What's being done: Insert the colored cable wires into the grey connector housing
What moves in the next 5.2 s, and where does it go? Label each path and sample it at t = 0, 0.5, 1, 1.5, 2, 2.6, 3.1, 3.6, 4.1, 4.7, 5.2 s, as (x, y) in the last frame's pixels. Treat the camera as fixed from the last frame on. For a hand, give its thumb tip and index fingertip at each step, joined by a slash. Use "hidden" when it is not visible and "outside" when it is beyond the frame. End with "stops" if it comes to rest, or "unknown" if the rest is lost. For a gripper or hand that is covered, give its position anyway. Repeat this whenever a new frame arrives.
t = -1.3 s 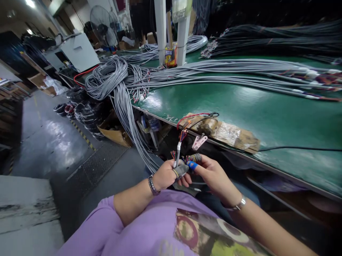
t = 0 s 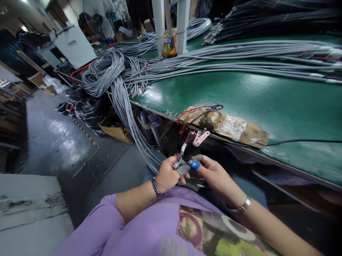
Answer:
bunch of grey cables with colored wire ends: (180, 156) (175, 154) (174, 148) (184, 144) (183, 145) (182, 140) (187, 140) (182, 142) (180, 140) stops
left hand: (192, 167)/(185, 168) (188, 162)/(183, 171) (187, 158)/(182, 166) (198, 156)/(187, 162) (197, 155)/(186, 163) (192, 152)/(183, 156) (196, 155)/(191, 157) (196, 155)/(187, 161) (195, 151)/(187, 155) (193, 153)/(186, 161) (196, 150)/(190, 158)
right hand: (189, 162)/(192, 167) (190, 158)/(193, 164) (204, 147)/(193, 154) (199, 146)/(191, 151) (192, 151)/(191, 154) (204, 133)/(194, 139) (205, 130)/(197, 139) (203, 134)/(197, 139) (205, 131)/(197, 138) (204, 132)/(196, 137) (204, 134)/(198, 141)

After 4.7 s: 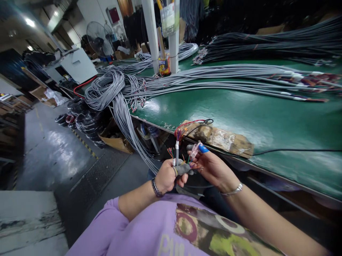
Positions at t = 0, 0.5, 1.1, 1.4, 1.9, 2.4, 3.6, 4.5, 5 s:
bunch of grey cables with colored wire ends: (177, 155) (178, 154) (179, 153) (178, 153) (179, 156) (178, 155) (181, 161) (173, 157) (176, 159)
right hand: (199, 144)/(193, 149) (199, 147)/(194, 153) (205, 143)/(193, 152) (202, 141)/(192, 148) (204, 142)/(193, 148) (205, 145)/(194, 152) (190, 167)/(190, 167) (189, 162)/(194, 169) (187, 163)/(190, 167)

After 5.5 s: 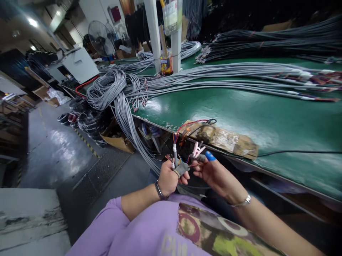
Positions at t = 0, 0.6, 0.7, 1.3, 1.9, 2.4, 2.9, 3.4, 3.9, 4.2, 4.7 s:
left hand: (188, 163)/(185, 172) (190, 164)/(185, 172) (191, 165)/(187, 173) (193, 159)/(189, 166) (195, 161)/(190, 168) (191, 159)/(187, 167) (192, 157)/(188, 165) (188, 160)/(186, 169) (187, 157)/(187, 168) (191, 158)/(188, 167) (190, 161)/(188, 170)
right hand: (202, 153)/(195, 160) (191, 164)/(194, 169) (197, 159)/(198, 163) (205, 144)/(194, 153) (207, 141)/(197, 148) (203, 144)/(195, 150) (204, 142)/(193, 148) (204, 142)/(196, 147) (206, 147)/(194, 152) (202, 144)/(195, 149) (208, 145)/(196, 151)

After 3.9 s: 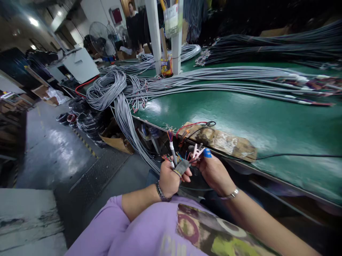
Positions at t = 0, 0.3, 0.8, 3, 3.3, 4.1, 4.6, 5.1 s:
bunch of grey cables with colored wire ends: (174, 156) (178, 157) (178, 158) (185, 157) (182, 157) (180, 155) (180, 156) (178, 159)
left hand: (187, 159)/(187, 169) (190, 160)/(187, 168) (190, 162)/(187, 172) (199, 162)/(193, 169) (196, 164)/(191, 171) (193, 160)/(190, 167) (194, 160)/(191, 166) (193, 166)/(188, 172)

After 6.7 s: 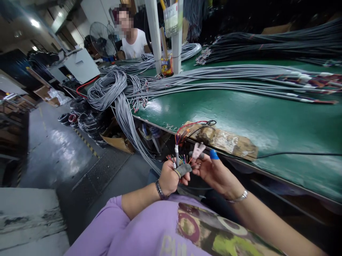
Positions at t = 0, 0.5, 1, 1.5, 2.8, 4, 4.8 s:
bunch of grey cables with colored wire ends: (177, 158) (185, 163) (182, 156) (185, 154) (180, 160) stops
left hand: (191, 163)/(187, 172) (198, 172)/(191, 176) (196, 164)/(190, 170) (198, 162)/(194, 169) (193, 165)/(188, 174) (194, 160)/(189, 165) (194, 161)/(189, 167)
right hand: (210, 151)/(195, 157) (192, 166)/(192, 168) (202, 148)/(195, 155) (205, 145)/(196, 149) (194, 165)/(195, 169) (203, 142)/(196, 147) (209, 143)/(195, 149)

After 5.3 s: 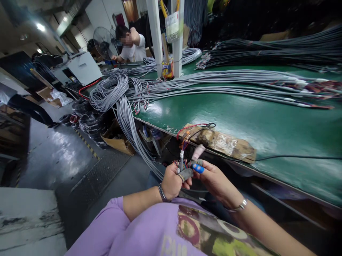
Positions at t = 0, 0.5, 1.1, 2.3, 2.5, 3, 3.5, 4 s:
left hand: (195, 168)/(191, 175) (194, 168)/(189, 175) (193, 163)/(192, 172) (190, 162)/(188, 174) (192, 160)/(189, 168) (193, 162)/(190, 170) (189, 162)/(187, 173) (194, 161)/(189, 167)
right hand: (193, 166)/(192, 169) (193, 164)/(195, 170) (204, 147)/(194, 153) (203, 147)/(195, 151) (202, 147)/(197, 151) (206, 146)/(198, 151) (199, 151)/(195, 153) (203, 147)/(197, 152)

